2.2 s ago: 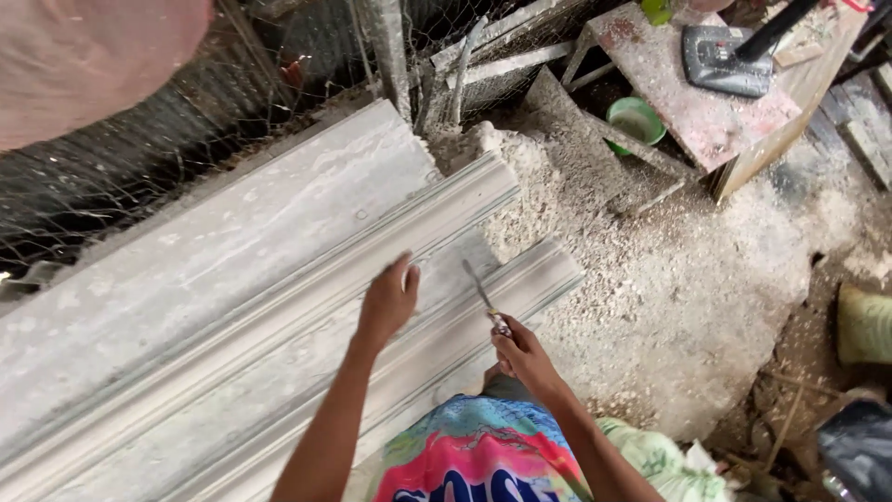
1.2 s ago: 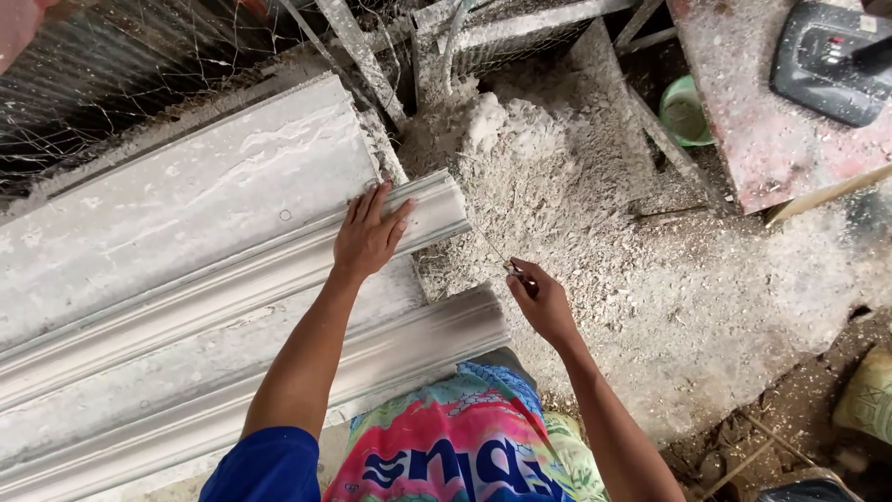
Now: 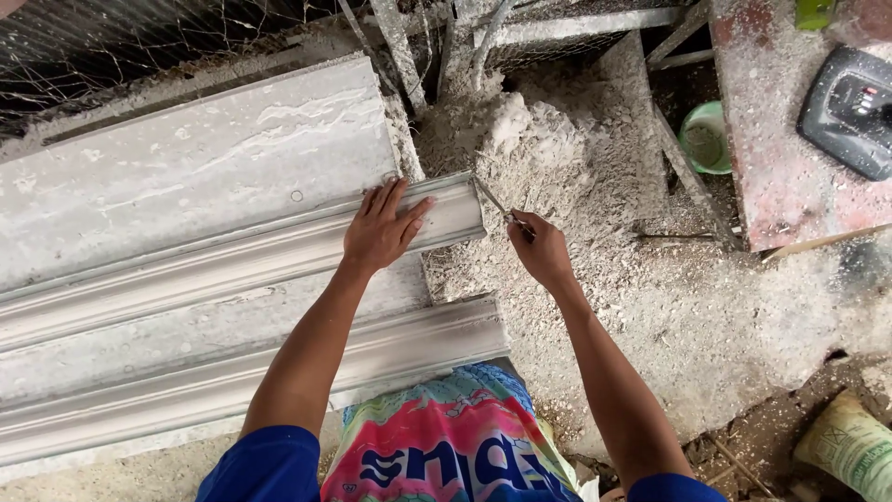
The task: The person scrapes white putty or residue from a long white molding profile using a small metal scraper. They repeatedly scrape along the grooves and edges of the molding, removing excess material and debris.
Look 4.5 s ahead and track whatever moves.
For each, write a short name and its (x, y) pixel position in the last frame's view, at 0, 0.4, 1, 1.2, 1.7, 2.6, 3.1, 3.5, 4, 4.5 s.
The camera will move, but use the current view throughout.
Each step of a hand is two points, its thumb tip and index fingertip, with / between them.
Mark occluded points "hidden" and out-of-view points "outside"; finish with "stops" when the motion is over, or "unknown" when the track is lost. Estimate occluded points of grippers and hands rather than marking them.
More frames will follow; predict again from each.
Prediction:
small metal scraper with purple handle: (507, 213) (526, 242) (396, 286) (325, 290) (261, 299) (306, 274) (385, 255) (458, 241) (397, 150) (340, 163)
left hand: (421, 220)/(432, 200) (422, 221)/(433, 198) (407, 303)/(417, 288) (331, 318)/(327, 301) (244, 320)/(257, 299) (291, 300)/(307, 286) (371, 278)/(387, 265) (450, 265)/(464, 252) (372, 170)/(390, 154) (315, 180)/(336, 168)
right hand: (510, 227)/(510, 214) (535, 256)/(533, 248) (414, 344)/(408, 299) (402, 328)/(400, 298) (397, 288)/(428, 260) (391, 287)/(423, 262) (393, 287)/(424, 261) (406, 286)/(430, 264) (395, 288)/(423, 262) (395, 288)/(425, 261)

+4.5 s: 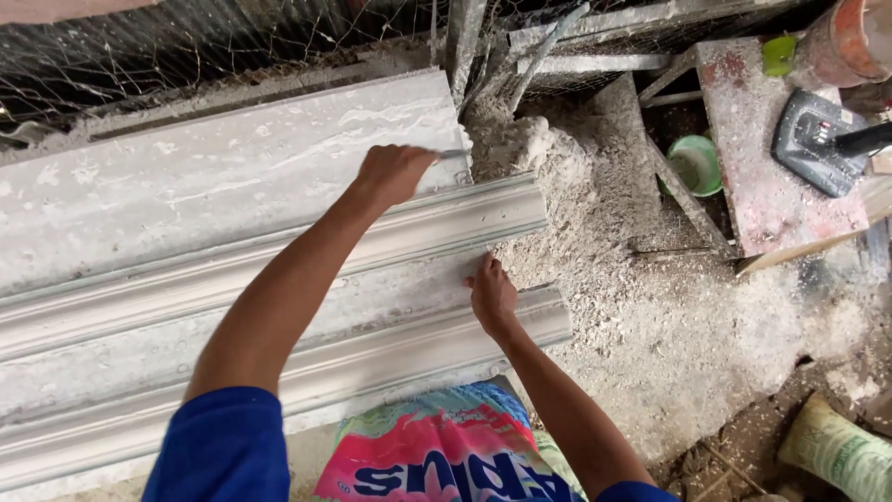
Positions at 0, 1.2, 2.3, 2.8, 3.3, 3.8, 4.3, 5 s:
small metal scraper with purple handle: (440, 155) hidden (253, 379) outside outside outside outside outside
left hand: (417, 169)/(434, 160) (471, 141)/(462, 130) (260, 392)/(262, 379) outside outside outside outside outside
right hand: (463, 280)/(490, 255) (462, 282)/(491, 256) (475, 273)/(491, 248) (303, 407)/(311, 392) outside outside outside outside

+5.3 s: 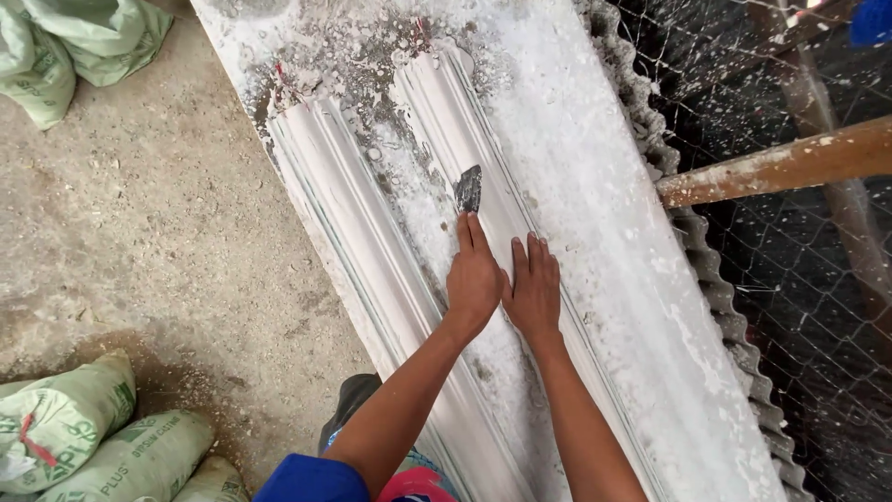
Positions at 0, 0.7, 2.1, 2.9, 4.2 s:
small metal scraper with purple handle: (468, 205) (432, 134) (419, 246) (424, 146) (479, 241)
left hand: (493, 267)/(472, 214) (438, 183)/(428, 144) (412, 281)/(401, 243) (404, 141)/(426, 144) (454, 231)/(465, 244)
right hand: (502, 269)/(516, 240) (500, 269)/(517, 239) (542, 422)/(560, 404) (482, 355)/(517, 380) (476, 361)/(512, 379)

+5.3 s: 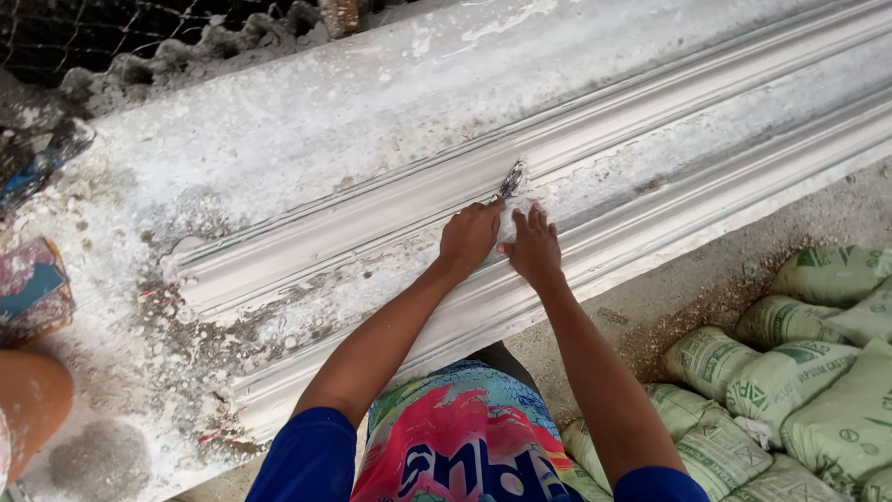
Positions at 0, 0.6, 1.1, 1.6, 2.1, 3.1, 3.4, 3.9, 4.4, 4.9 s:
small metal scraper with purple handle: (503, 192) (559, 167) (600, 145) (660, 121) (777, 79) outside outside outside outside outside
left hand: (494, 218)/(502, 207) (554, 192)/(559, 181) (594, 167)/(599, 161) (651, 139)/(653, 132) (770, 96)/(765, 92) outside outside outside outside outside
right hand: (496, 245)/(515, 211) (506, 247)/(518, 216) (546, 230)/(550, 206) (683, 162)/(698, 140) (741, 151)/(732, 137) outside outside outside outside outside

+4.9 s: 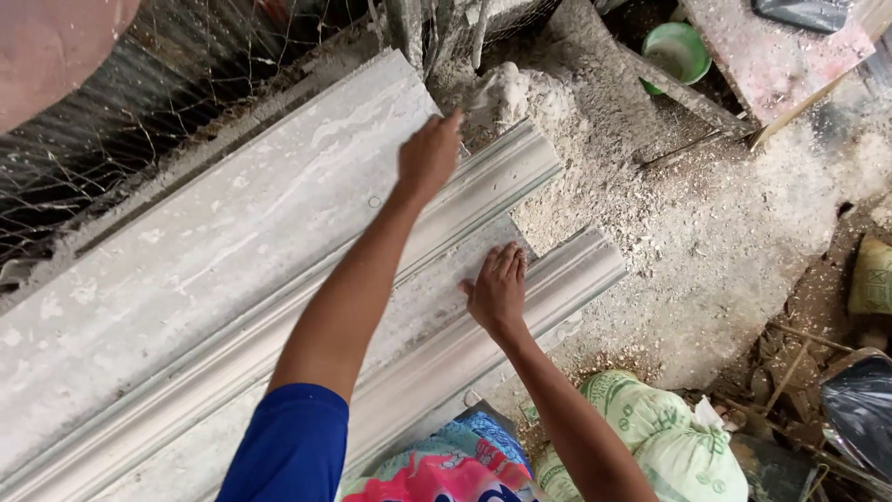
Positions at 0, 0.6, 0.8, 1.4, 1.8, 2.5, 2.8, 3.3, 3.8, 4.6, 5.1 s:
small metal scraper with purple handle: (466, 110) (447, 111) (441, 111) (253, 341) outside outside outside outside outside outside outside
left hand: (457, 138)/(458, 111) (414, 136)/(410, 145) (437, 112)/(448, 118) (262, 362)/(249, 339) outside outside outside outside outside outside outside
right hand: (456, 286)/(497, 250) (457, 283)/(499, 247) (456, 284)/(498, 247) (458, 278)/(500, 240) (427, 290)/(438, 258) outside outside outside outside outside outside

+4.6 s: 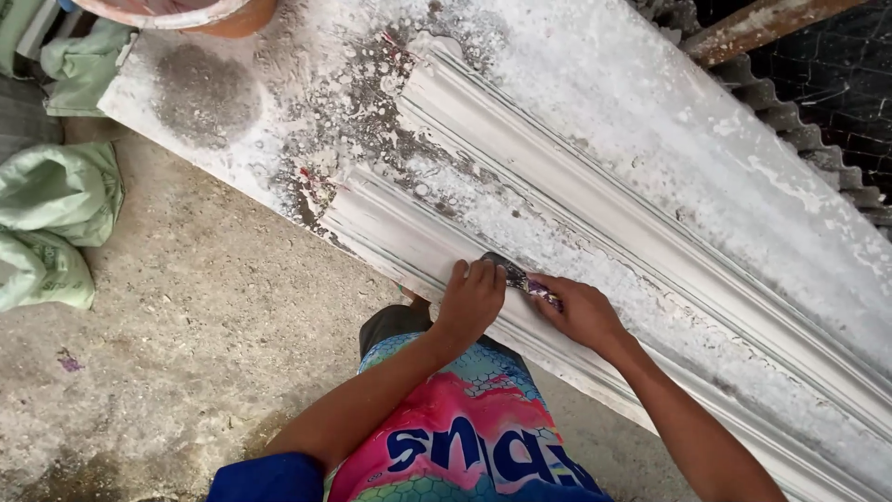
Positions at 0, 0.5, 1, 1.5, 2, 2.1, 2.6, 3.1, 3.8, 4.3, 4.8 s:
small metal scraper with purple handle: (521, 279) (392, 191) (452, 232) (452, 222) (466, 251) (460, 245) (504, 262) (463, 237) (668, 364) (796, 451) outside
left hand: (494, 281)/(500, 270) (353, 194)/(360, 184) (457, 253)/(459, 226) (440, 249)/(444, 227) (441, 246)/(465, 243) (436, 237)/(461, 237) (485, 253)/(497, 254) (438, 227)/(462, 232) (652, 352)/(657, 355) (782, 440)/(776, 437) (874, 498)/(867, 496)
right hand: (537, 299)/(530, 276) (399, 207)/(392, 188) (464, 271)/(469, 242) (554, 341)/(557, 317) (600, 368)/(611, 359) (592, 370)/(604, 363) (577, 367)/(610, 381) (580, 358)/(616, 377) (605, 387)/(631, 390) outside/(734, 501) outside

